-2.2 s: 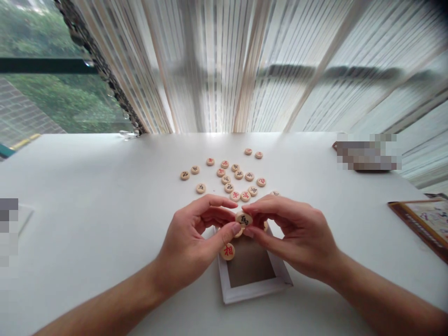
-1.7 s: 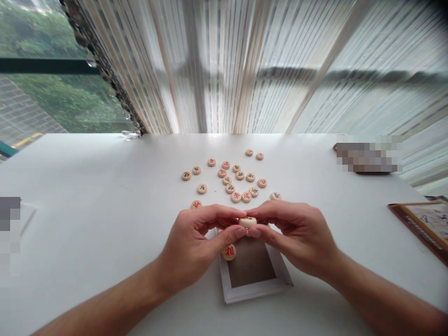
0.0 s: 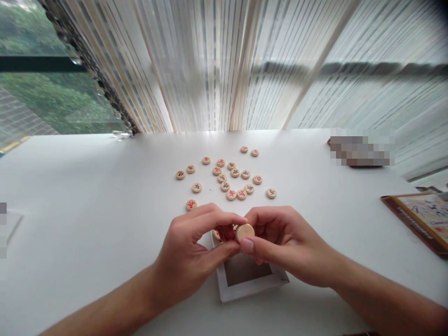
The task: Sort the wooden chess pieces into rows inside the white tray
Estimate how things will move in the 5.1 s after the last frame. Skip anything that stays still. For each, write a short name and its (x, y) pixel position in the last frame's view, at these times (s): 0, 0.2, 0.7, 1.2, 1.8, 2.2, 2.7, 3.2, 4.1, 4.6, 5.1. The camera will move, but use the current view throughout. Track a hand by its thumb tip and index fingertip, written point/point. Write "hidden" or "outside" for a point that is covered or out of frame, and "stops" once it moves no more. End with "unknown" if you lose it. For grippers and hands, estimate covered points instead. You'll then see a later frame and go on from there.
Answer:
round wooden chess piece with black horse character: (245, 233) (248, 237) (246, 238) (245, 236) (242, 228) (241, 232) (244, 238) (244, 235) (240, 253) (237, 248) (237, 248)
left hand: (247, 242)/(251, 227) (246, 243)/(252, 231) (249, 248)/(254, 230) (250, 247)/(252, 229) (238, 236)/(241, 230) (231, 231)/(240, 231) (229, 235)/(242, 239) (223, 226)/(237, 229) (213, 216)/(229, 221) stops
right hand: (232, 257)/(249, 250) (232, 256)/(254, 254) (237, 246)/(252, 257) (243, 241)/(252, 255) (243, 237)/(238, 237) (243, 240)/(237, 230) (242, 247)/(242, 238) (248, 244)/(244, 236) (242, 254)/(243, 262) (238, 249)/(241, 257) (238, 251)/(240, 257)

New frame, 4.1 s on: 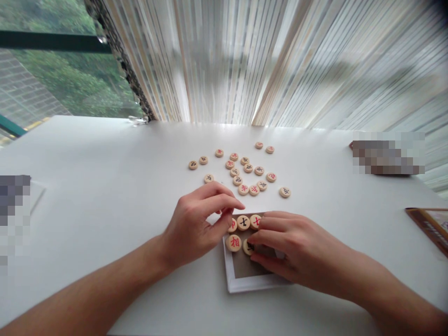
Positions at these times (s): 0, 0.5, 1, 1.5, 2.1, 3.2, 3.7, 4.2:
left hand: (228, 207)/(244, 213) (229, 207)/(245, 213) (228, 206)/(245, 212) (204, 177)/(214, 177) (203, 174)/(210, 173) (206, 179)/(213, 177) (206, 179)/(213, 177) (200, 170)/(204, 166)
right hand: (252, 248)/(253, 256) (249, 242)/(251, 251) (248, 245)/(250, 250) (264, 213)/(268, 221) (287, 175)/(280, 185) (278, 179)/(283, 195) (277, 179)/(282, 196) (285, 174)/(285, 191)

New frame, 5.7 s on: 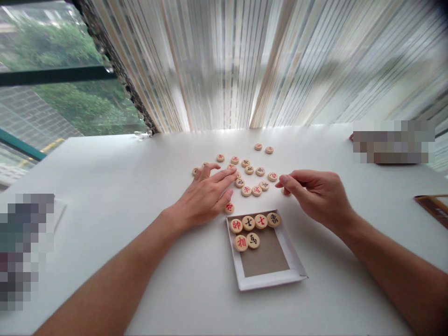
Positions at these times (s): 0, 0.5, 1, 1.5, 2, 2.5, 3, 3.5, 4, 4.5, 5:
round wooden chess piece with black horse character: (235, 178) (231, 183) (228, 188) (237, 196) (253, 209) (260, 212) (262, 214) (261, 215) (260, 214) stops
left hand: (230, 190)/(239, 175) (231, 190)/(230, 193) (228, 193)/(236, 185) (232, 186)/(234, 181) (266, 213)/(258, 201) (270, 215)/(263, 206) (271, 224)/(266, 210) (269, 225)/(264, 211) (269, 221)/(265, 203) (269, 218)/(265, 201) (270, 217)/(267, 201)
right hand: (280, 177)/(282, 193) (279, 178)/(281, 195) (280, 179)/(284, 198) (274, 181)/(280, 196) (257, 210)/(258, 215) (255, 219)/(254, 217) (254, 224)/(255, 215) (254, 227)/(256, 216) (254, 226)/(255, 215) (254, 223)/(257, 216) (256, 222)/(258, 213)

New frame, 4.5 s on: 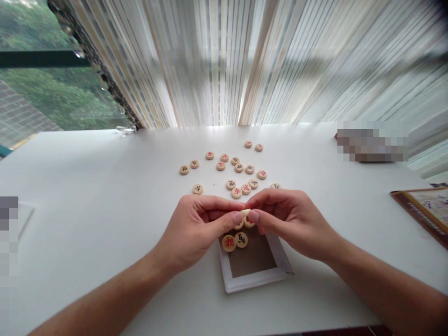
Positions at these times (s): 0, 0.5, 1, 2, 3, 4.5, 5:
round wooden chess piece with black horse character: (246, 213) (244, 212) (245, 211) (246, 213) (245, 209) (254, 221) (249, 218)
left hand: (255, 219)/(251, 200) (256, 217)/(254, 200) (254, 218)/(251, 202) (257, 223)/(254, 204) (248, 209)/(248, 197) (251, 230)/(255, 223) (250, 229)/(249, 213)
right hand: (240, 224)/(244, 216) (242, 223)/(244, 213) (243, 225)/(244, 214) (242, 228)/(246, 215) (249, 214)/(241, 201) (244, 245)/(249, 227) (252, 230)/(237, 215)

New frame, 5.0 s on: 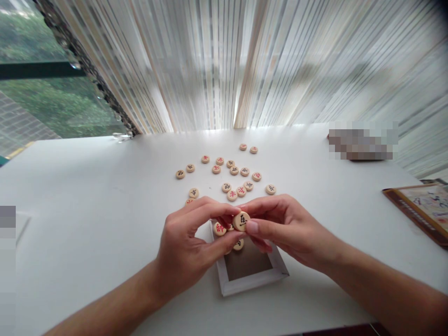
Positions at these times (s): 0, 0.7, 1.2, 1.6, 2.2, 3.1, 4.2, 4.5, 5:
round wooden chess piece with black horse character: (242, 221) (248, 223) (241, 219) (240, 217) (239, 217) hidden (244, 231) (243, 228) (240, 225)
left hand: (243, 231)/(242, 216) (247, 234)/(251, 224) (240, 233)/(241, 215) (237, 227)/(240, 210) (240, 226)/(240, 218) (249, 245)/(253, 230) (248, 242)/(246, 224) (249, 241)/(250, 220) (234, 225)/(241, 226)
right hand: (243, 233)/(230, 218) (244, 240)/(236, 230) (244, 239)/(230, 206) (243, 235)/(239, 206) (239, 235)/(236, 221) (233, 255)/(250, 243) (241, 262)/(246, 237) (242, 244)/(248, 232) (239, 237)/(237, 226)

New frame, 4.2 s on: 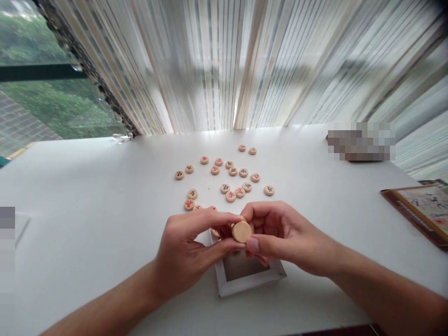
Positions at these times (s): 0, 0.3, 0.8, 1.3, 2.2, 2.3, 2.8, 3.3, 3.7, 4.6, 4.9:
round wooden chess piece with black horse character: (242, 231) (241, 229) (239, 225) (242, 233) (237, 244) stops
left hand: (246, 242)/(245, 224) (247, 242)/(248, 221) (232, 226)/(239, 227) (236, 237)/(241, 239) (218, 211)/(228, 204) (218, 212)/(229, 204) (218, 212)/(229, 206) (203, 196)/(208, 188) (190, 181)/(192, 177) (191, 182)/(195, 179) (193, 183)/(195, 179)
right hand: (239, 262)/(244, 238) (240, 245)/(246, 233) (237, 237)/(236, 227) (239, 241)/(242, 237) (243, 246)/(235, 247) (243, 246)/(236, 247) (239, 248)/(239, 245) (249, 211)/(253, 216) (261, 177)/(264, 185) (264, 173)/(264, 182) (267, 171)/(265, 180)

